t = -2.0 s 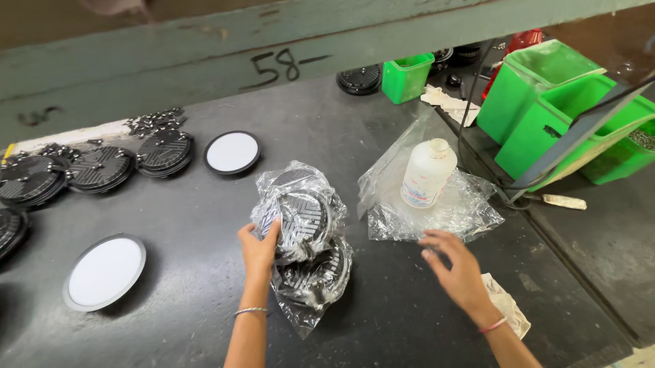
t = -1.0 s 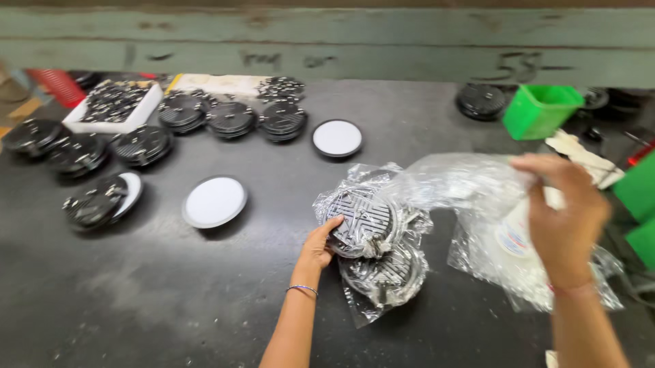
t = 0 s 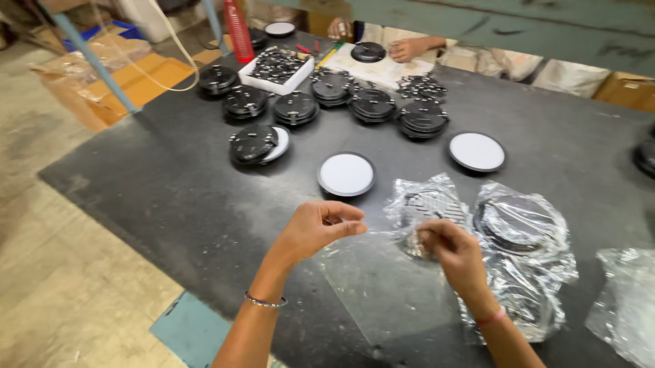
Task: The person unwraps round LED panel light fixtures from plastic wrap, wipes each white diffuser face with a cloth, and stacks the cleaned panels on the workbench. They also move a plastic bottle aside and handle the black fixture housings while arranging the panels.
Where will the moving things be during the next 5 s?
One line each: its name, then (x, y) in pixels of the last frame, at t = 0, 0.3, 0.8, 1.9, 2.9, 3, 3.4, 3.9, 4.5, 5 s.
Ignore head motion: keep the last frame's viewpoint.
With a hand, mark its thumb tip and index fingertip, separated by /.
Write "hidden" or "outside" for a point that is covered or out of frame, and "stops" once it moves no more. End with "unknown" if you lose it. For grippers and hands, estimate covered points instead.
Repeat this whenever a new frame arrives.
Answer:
clear plastic bag: (389, 286) (264, 224) (254, 238) (271, 257) (320, 281) (319, 278) (308, 263) (307, 315) (304, 319) (313, 328)
round LED panel light: (346, 175) (346, 175) (350, 175) (361, 290) (324, 271) (321, 273) (320, 300) (318, 347) (310, 350) (311, 352)
left hand: (356, 223)/(356, 216) (258, 212)/(253, 205) (282, 283)/(288, 268) (340, 293)/(346, 257) (332, 332)/(347, 295) (336, 316)/(355, 298) (309, 282)/(320, 278) (311, 304)/(322, 302) (323, 311)/(322, 297) (328, 324)/(324, 304)
right hand: (425, 235)/(420, 228) (325, 213)/(319, 201) (350, 199)/(348, 185) (387, 327)/(388, 302) (368, 304)/(352, 299) (354, 317)/(348, 303) (429, 289)/(423, 276) (353, 318)/(342, 307) (341, 329)/(339, 320) (340, 321)/(333, 309)

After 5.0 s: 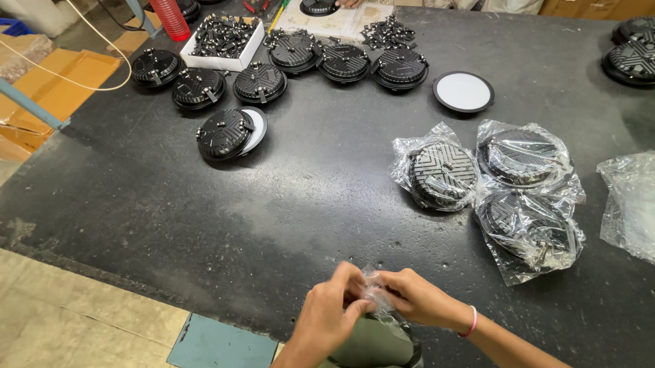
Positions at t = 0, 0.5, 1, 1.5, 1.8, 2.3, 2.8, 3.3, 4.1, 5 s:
clear plastic bag: (377, 322) (378, 332) (359, 311) (391, 237) (377, 228) (387, 236) stops
round LED panel light: (374, 342) (380, 342) (383, 319) (424, 239) (401, 233) (460, 229) stops
round LED panel light: (463, 92) (463, 92) (463, 92) (463, 92) (463, 92) (463, 92) (463, 92) (463, 92) hidden (507, 336)
left hand: (368, 305)/(358, 286) (351, 324)/(365, 310) (356, 311)/(347, 277) (381, 275)/(360, 235) (379, 250)/(362, 210) (481, 277)/(476, 237) (501, 299)/(496, 257) (438, 208)/(426, 187) (437, 77)/(429, 79) (467, 312)/(457, 314)
right hand: (376, 297)/(365, 287) (371, 298)/(363, 295) (377, 321)/(366, 290) (446, 260)/(455, 242) (547, 285)/(543, 278) outside outside outside outside outside

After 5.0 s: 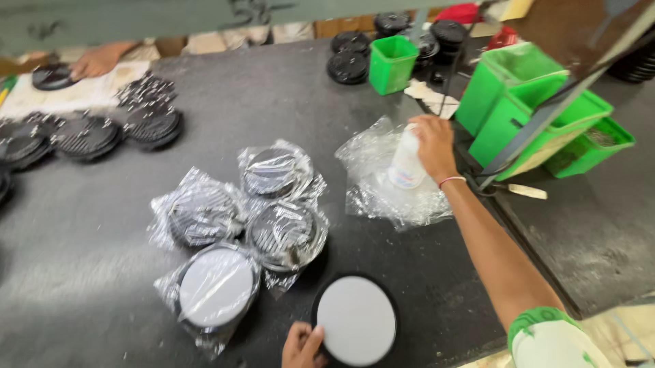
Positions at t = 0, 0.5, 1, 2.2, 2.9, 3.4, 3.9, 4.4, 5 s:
round LED panel light: (355, 320) (358, 296) (365, 297) (366, 295) (252, 261) (250, 248) stops
round LED panel light: outside outside outside outside outside outside outside outside (52, 346)
white wiping cloth: (396, 197) (369, 247) (361, 291) (387, 301) (278, 344) (225, 309) (226, 312) (226, 316) (236, 320)
left hand: (320, 317)/(313, 324) (337, 321)/(318, 290) (345, 328)/(326, 290) (339, 308)/(329, 284) (244, 277)/(234, 258) (35, 284)/(21, 295) outside outside outside/(108, 367)
right hand: (415, 128)/(411, 120) (378, 245)/(365, 228) (380, 314)/(356, 303) (410, 318)/(390, 304) (313, 333)/(298, 325) (277, 301)/(263, 293) unknown

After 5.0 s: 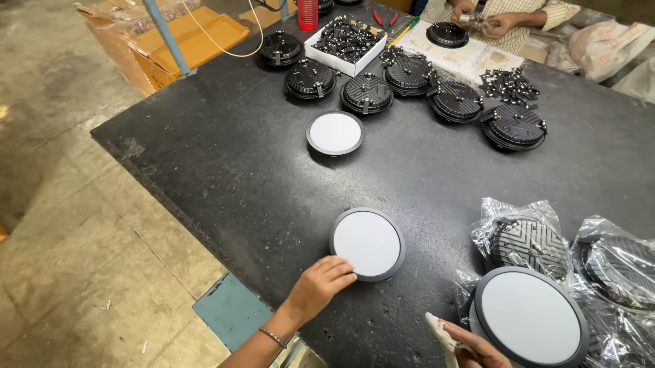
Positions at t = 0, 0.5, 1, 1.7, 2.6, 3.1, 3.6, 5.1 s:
round LED panel light: (366, 243) (369, 250) (372, 251) (382, 237) (413, 222) stops
round LED panel light: (335, 133) (335, 133) (335, 133) (335, 133) (316, 190) (317, 198) (314, 202) (316, 205)
white wiping cloth: (442, 335) (397, 232) (360, 298) (332, 306) (359, 198) (300, 208) (342, 206) (332, 231)
left hand: (345, 281)/(352, 273) (346, 247)/(345, 230) (351, 245)/(355, 234) (362, 245)/(360, 232) (305, 214)/(300, 192) (289, 210)/(302, 207) (299, 217)/(301, 201) (297, 213)/(300, 200)
right hand: (463, 351)/(452, 330) (406, 244)/(401, 225) (377, 305)/(355, 293) (347, 331)/(324, 311) (366, 206)/(360, 189) (320, 225)/(298, 215) (346, 222)/(336, 209) (346, 241)/(334, 233)

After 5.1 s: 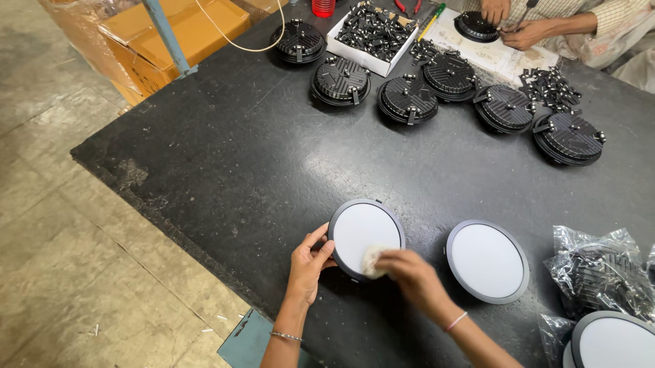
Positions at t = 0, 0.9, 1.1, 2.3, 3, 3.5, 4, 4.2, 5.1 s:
round LED panel light: (365, 239) (371, 240) (370, 238) (363, 240) (418, 328) stops
round LED panel light: (407, 98) (407, 98) (407, 98) (407, 98) (407, 98) (406, 98) (373, 168) (358, 183) (353, 243)
white wiping cloth: (374, 261) (345, 204) (341, 212) (350, 201) hidden hidden (426, 325) (432, 335) (369, 209)
left hand: (334, 243)/(333, 225) (326, 236)/(331, 224) (328, 237)/(332, 224) (327, 241)/(326, 225) (375, 225)/(374, 220) (383, 112)/(369, 105) (333, 179)/(333, 169) (306, 199)/(309, 186) (331, 264)/(312, 242)
right hand: (390, 271)/(378, 264) (356, 219)/(346, 206) (358, 230)/(346, 218) (365, 218)/(353, 207) unknown

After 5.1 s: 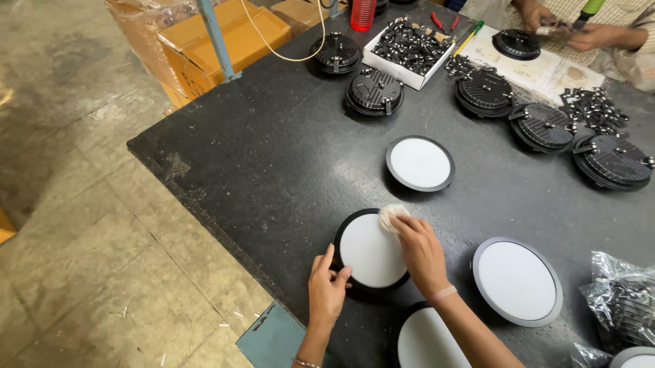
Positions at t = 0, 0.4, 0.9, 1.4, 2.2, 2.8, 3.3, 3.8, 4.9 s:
round LED panel light: (374, 248) (376, 248) (375, 249) (374, 245) (346, 241) stops
white wiping cloth: (392, 217) (376, 243) (388, 208) (384, 267) (407, 290) (446, 191) (382, 160) (415, 175) (402, 143)
left hand: (349, 268)/(333, 245) (351, 271)/(336, 244) (349, 270)/(336, 245) (344, 255)/(334, 230) (322, 216)/(311, 190) (389, 185)/(380, 155) (377, 180)/(380, 169) (382, 177)/(380, 163) (383, 174)/(382, 163)
right hand: (397, 239)/(389, 222) (396, 261)/(377, 249) (393, 226)/(384, 206) (406, 276)/(386, 272) (408, 285)/(405, 275) (449, 188)/(452, 177) (392, 174)/(381, 163) (427, 188)/(417, 176) (409, 155)/(401, 141)

